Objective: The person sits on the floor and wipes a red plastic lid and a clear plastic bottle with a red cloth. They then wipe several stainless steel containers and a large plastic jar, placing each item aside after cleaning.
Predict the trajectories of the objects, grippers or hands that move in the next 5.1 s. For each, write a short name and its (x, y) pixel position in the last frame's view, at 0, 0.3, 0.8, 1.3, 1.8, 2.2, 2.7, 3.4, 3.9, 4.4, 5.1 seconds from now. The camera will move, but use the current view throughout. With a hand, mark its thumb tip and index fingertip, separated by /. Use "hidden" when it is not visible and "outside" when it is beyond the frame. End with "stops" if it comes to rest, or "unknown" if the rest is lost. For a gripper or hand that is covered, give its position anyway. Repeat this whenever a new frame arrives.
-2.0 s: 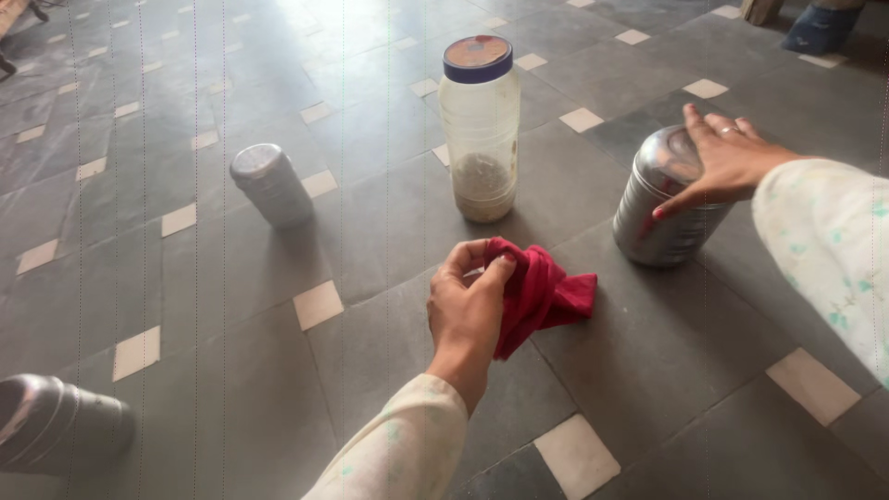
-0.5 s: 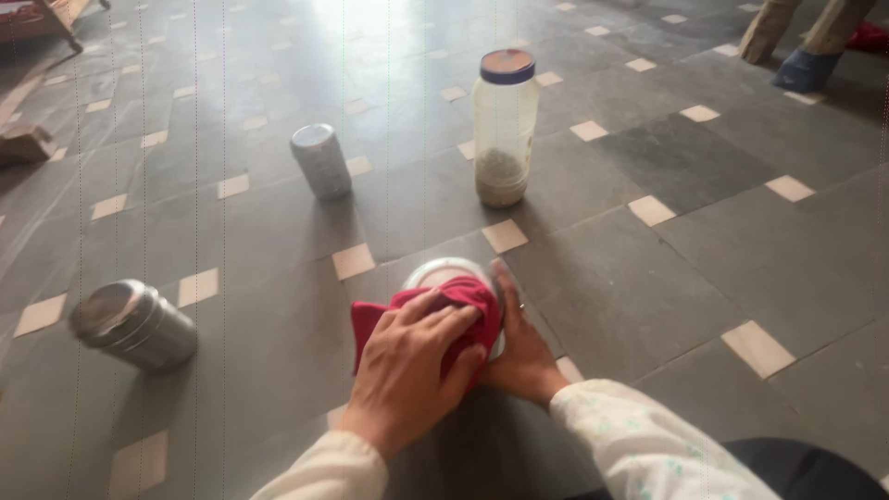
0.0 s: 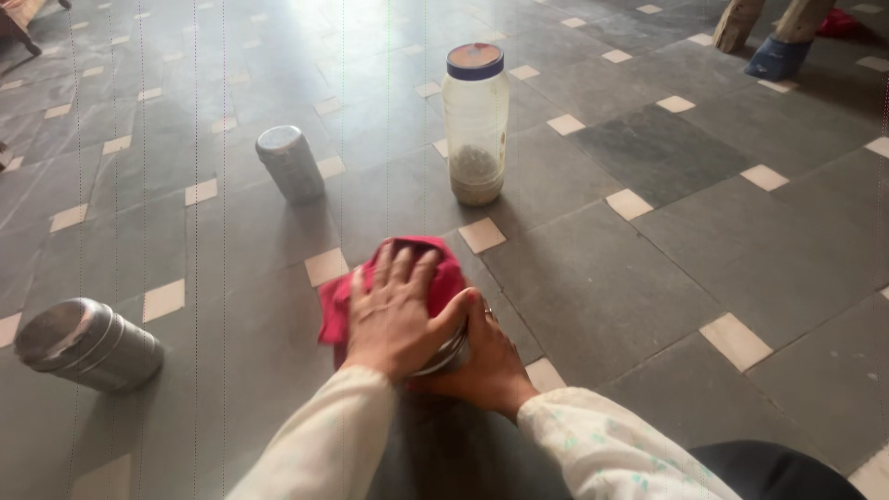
red cloth: (396, 285) (415, 333) (429, 276) (380, 320) (366, 312) (367, 416) (405, 440) (371, 407) (412, 422) (385, 404) (394, 380)
large steel canister: (428, 333) (413, 310) (428, 329) (419, 334) (401, 313) (386, 326) (381, 332) (395, 306) (402, 314) (404, 308) (392, 307)
left hand: (470, 296)/(429, 247) (479, 379)/(438, 319) (452, 256)/(438, 253) (379, 310)/(353, 299) (393, 244)/(405, 271) (338, 298)/(374, 288) (320, 369)/(353, 334) (338, 300)/(386, 299) (358, 307)/(378, 311) (366, 271)/(392, 277) (372, 369)/(375, 329)
right hand: (409, 379)/(464, 276) (422, 364)/(456, 275) (410, 378)/(468, 275) (391, 378)/(469, 292) (416, 366)/(429, 246) (364, 380)/(444, 283) (379, 348)/(433, 285) (399, 298)/(451, 278) (409, 372)/(452, 324) (406, 362)/(414, 260) (381, 348)/(413, 280)

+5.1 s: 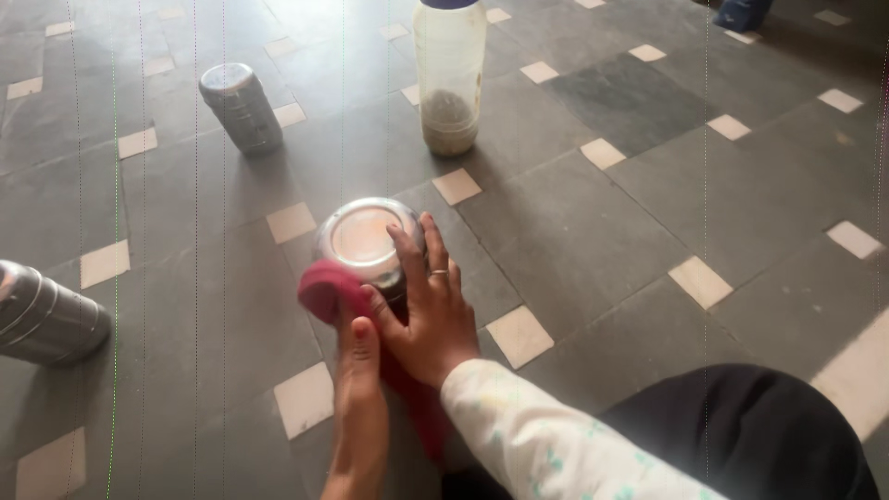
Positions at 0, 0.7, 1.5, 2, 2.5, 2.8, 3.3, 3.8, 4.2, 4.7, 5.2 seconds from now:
red cloth: (375, 340) (356, 282) (377, 397) (377, 397) (377, 397) (377, 397) (377, 397) (324, 248) (345, 259) (347, 254) (344, 264)
large steel canister: (372, 257) (389, 274) (319, 253) (210, 217) (116, 187) (101, 208) stops
small steel tea canister: (242, 108) (242, 108) (242, 108) (242, 108) (242, 108) (242, 108) (242, 108) (242, 108) (242, 108) (242, 108) (266, 174)
medium steel canister: (47, 315) (47, 315) (47, 315) (47, 315) (57, 257) (46, 279) stops
left hand: (353, 325)/(354, 285) (400, 194)/(372, 193) outside (89, 314)/outside (107, 273)/outside (104, 285)/(3, 287) (376, 439)/(356, 351) (242, 223)/(232, 217) (290, 274)/(282, 254) (285, 266)/(276, 249) (285, 287)/(272, 273)
right hand: (361, 303)/(394, 230) (386, 337)/(445, 237) (307, 314)/(376, 226) (198, 277)/(263, 193) (139, 251)/(175, 150) (133, 303)/(138, 197) (372, 338)/(372, 330) (352, 230)/(356, 164) (253, 145)/(242, 63) (245, 134)/(247, 68) (274, 201)/(267, 123)

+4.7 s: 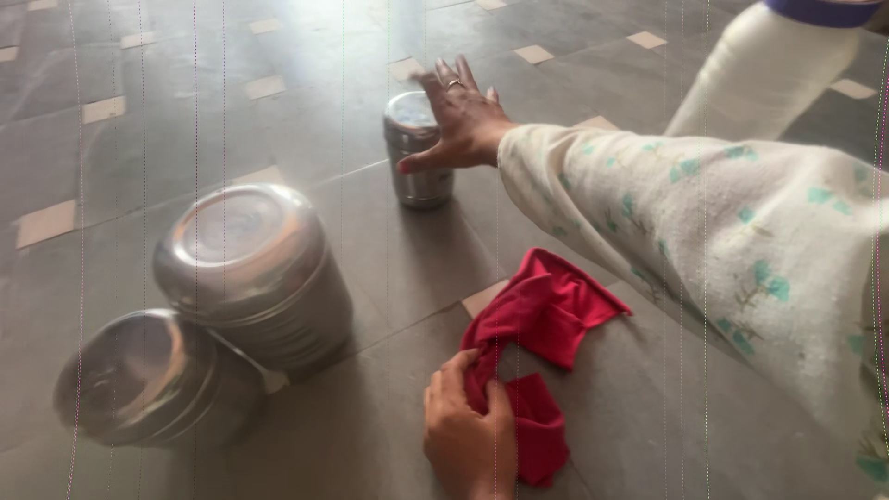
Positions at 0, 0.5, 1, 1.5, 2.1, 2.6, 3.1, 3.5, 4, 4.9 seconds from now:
red cloth: (531, 340) (533, 356) outside outside outside outside outside outside outside outside
small steel tea canister: (420, 150) (492, 245) outside outside outside outside outside outside outside outside
left hand: (491, 376)/(473, 349) (509, 418)/(489, 395) outside outside outside outside outside outside outside outside
right hand: (407, 171)/(415, 79) (495, 285)/(484, 166) outside outside outside outside outside outside outside outside

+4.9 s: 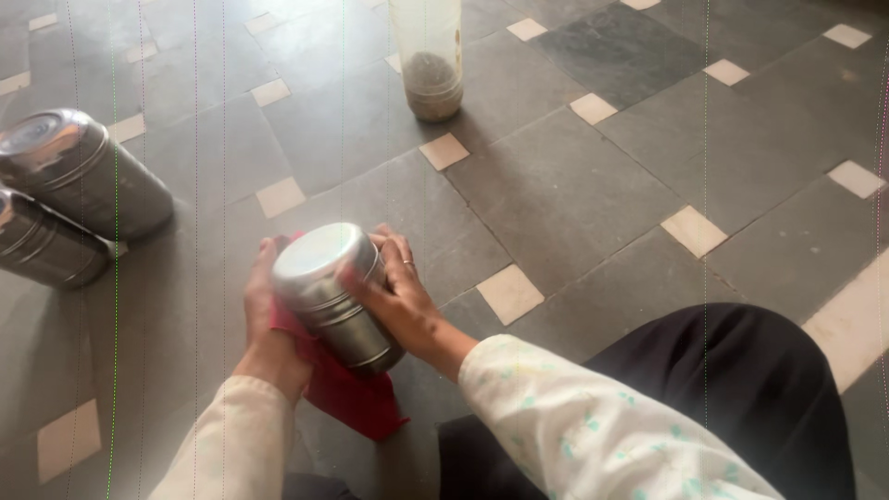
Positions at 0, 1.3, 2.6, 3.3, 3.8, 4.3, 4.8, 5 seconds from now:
red cloth: (340, 386) (329, 278) (341, 364) (341, 364) (341, 364) (333, 301) (375, 197) (366, 184)
small steel tea canister: (338, 296) (345, 308) outside outside outside stops
left hand: (265, 233)/(302, 231) (388, 215)/(387, 226) outside outside outside (355, 325)/(345, 285) (414, 177)/(362, 143) (419, 191)/(374, 162)
right hand: (350, 277)/(365, 232) (304, 351)/(353, 234) (117, 256)/(180, 194) (150, 245)/(202, 206) (183, 242)/(235, 211) (367, 190)/(405, 170) (437, 161)/(502, 112) (436, 140)/(504, 78)

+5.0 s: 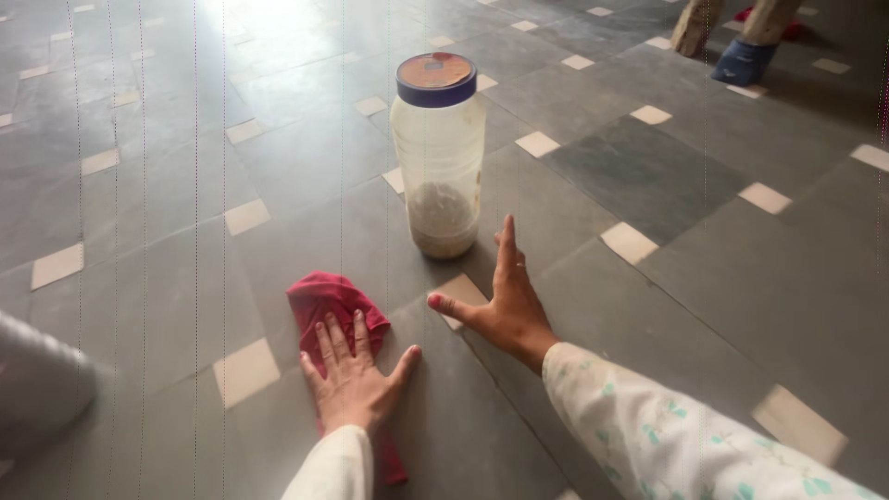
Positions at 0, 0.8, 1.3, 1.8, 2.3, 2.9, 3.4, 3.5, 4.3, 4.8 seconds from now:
red cloth: (340, 333) (325, 261) outside hidden hidden outside outside outside outside outside
large plastic jar with blue-rimmed lid: (439, 157) (435, 160) (265, 391) outside outside outside outside outside outside outside
left hand: (410, 346)/(352, 307) (353, 269)/(333, 247) (173, 472)/(175, 452) unknown
right hand: (433, 303)/(518, 217) (411, 238)/(479, 200) outside/(380, 395) outside outside outside outside outside outside outside/(102, 443)

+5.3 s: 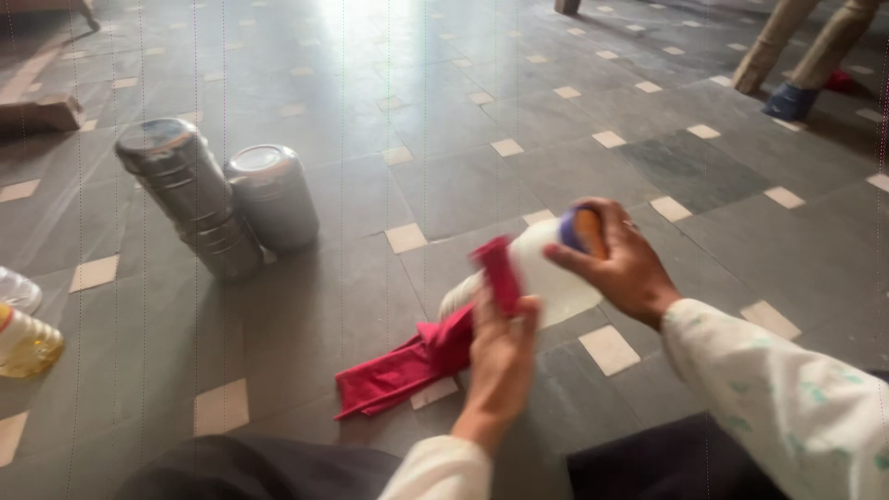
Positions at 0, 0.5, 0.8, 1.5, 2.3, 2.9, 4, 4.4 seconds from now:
red cloth: (431, 347) (464, 338) (526, 333) (529, 322) (524, 319) (515, 307) (433, 360) (427, 359)
large plastic jar with blue-rimmed lid: (535, 275) (556, 304) (552, 290) (553, 279) (550, 280) (541, 280) (521, 300) (513, 312)
left hand: (528, 301)/(497, 265) (556, 321)/(513, 279) (674, 371)/(620, 302) (650, 342)/(614, 289) (659, 326)/(597, 271) (634, 310)/(597, 266) (408, 252)/(388, 277) (404, 270)/(392, 283)
right hand: (554, 255)/(585, 214) (631, 289)/(618, 300) (638, 284)/(588, 293) (636, 286)/(591, 286) (637, 286)/(598, 286) (617, 289)/(603, 297) (580, 308)/(593, 282) (575, 317)/(585, 286)

